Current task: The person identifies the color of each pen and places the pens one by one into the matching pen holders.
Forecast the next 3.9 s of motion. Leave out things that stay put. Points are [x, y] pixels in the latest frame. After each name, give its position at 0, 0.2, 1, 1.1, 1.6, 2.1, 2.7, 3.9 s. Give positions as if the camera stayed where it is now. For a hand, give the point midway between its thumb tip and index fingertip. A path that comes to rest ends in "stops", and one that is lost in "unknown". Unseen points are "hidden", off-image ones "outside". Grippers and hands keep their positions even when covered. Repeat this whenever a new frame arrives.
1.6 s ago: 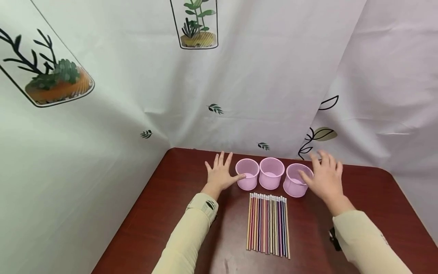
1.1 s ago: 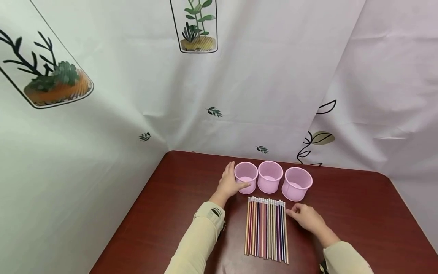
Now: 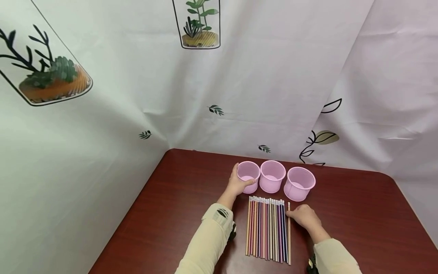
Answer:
yellow pencil: [289, 233] [290, 233] [292, 223] [293, 221] [298, 204] [302, 186] [305, 168] [310, 166]
right hand: [290, 219] [290, 218] [292, 207] [292, 204] [299, 184] [304, 168] [311, 149] [323, 155]

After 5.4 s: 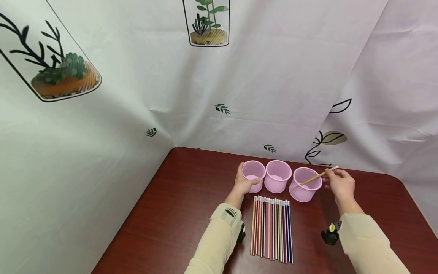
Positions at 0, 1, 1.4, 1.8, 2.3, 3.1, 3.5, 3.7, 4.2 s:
dark blue striped pencil: [291, 231] [291, 231] [291, 231] [291, 231] [295, 241] [317, 220] stops
right hand: [328, 171] [310, 171] [283, 208] [282, 220] [282, 220] [280, 218] [279, 218] [279, 218] [280, 214]

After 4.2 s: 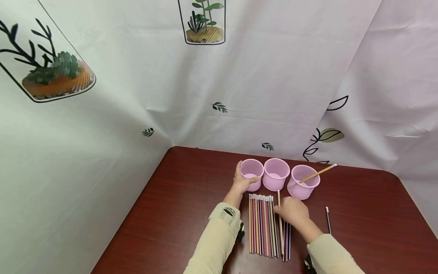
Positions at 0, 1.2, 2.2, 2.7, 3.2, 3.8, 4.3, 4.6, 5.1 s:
yellow pencil: [281, 222] [286, 205] [297, 187] [301, 180] [305, 172] [312, 163] [321, 159] [322, 160] [323, 165]
right hand: [279, 212] [286, 195] [297, 172] [303, 164] [312, 154] [321, 150] [334, 147] [336, 148] [336, 157]

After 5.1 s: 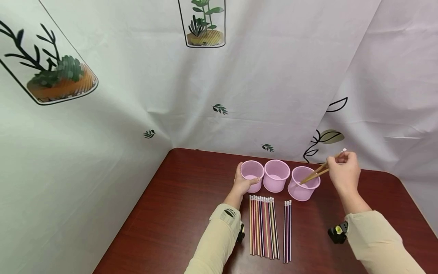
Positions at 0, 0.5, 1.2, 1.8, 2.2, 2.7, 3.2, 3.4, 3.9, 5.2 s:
yellow pencil: [323, 166] [321, 173] [320, 177] stops
yellow pencil: [273, 228] [273, 228] [273, 228] [273, 228] [273, 228] [273, 228] [273, 228] [274, 227] [276, 228] [280, 221]
right hand: [336, 158] [332, 168] [327, 176] [327, 175] [334, 171] [281, 189] [272, 212] [273, 213] [274, 215] [279, 207]

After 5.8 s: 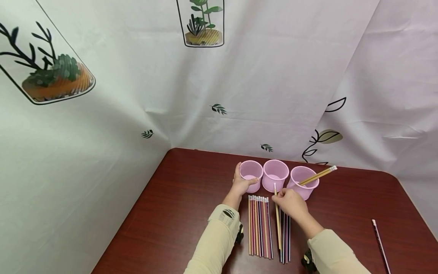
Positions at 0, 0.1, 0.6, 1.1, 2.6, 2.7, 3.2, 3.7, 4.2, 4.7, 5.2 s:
yellow pencil: [278, 216] [278, 215] [281, 208] [286, 201] [313, 173] [316, 171] [323, 167] [325, 169] [323, 176] [321, 177] [319, 176]
right hand: [277, 202] [277, 201] [280, 194] [286, 187] [323, 163] [326, 163] [336, 160] [336, 164] [330, 173] [327, 177] [323, 176]

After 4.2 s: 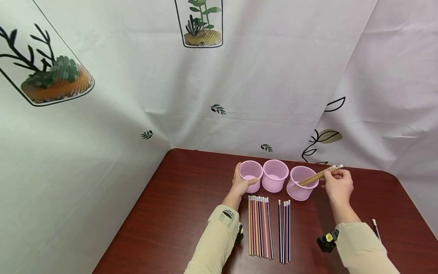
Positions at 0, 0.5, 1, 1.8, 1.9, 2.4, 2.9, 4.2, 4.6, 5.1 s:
yellow pencil: [264, 227] [264, 227] [264, 227] [264, 227] [264, 227] [267, 225] [267, 225] [272, 213] [274, 209] [276, 198]
right hand: [330, 173] [327, 176] [323, 176] [272, 207] [265, 213] [265, 218] [267, 219] [271, 208] [273, 203] [277, 192]

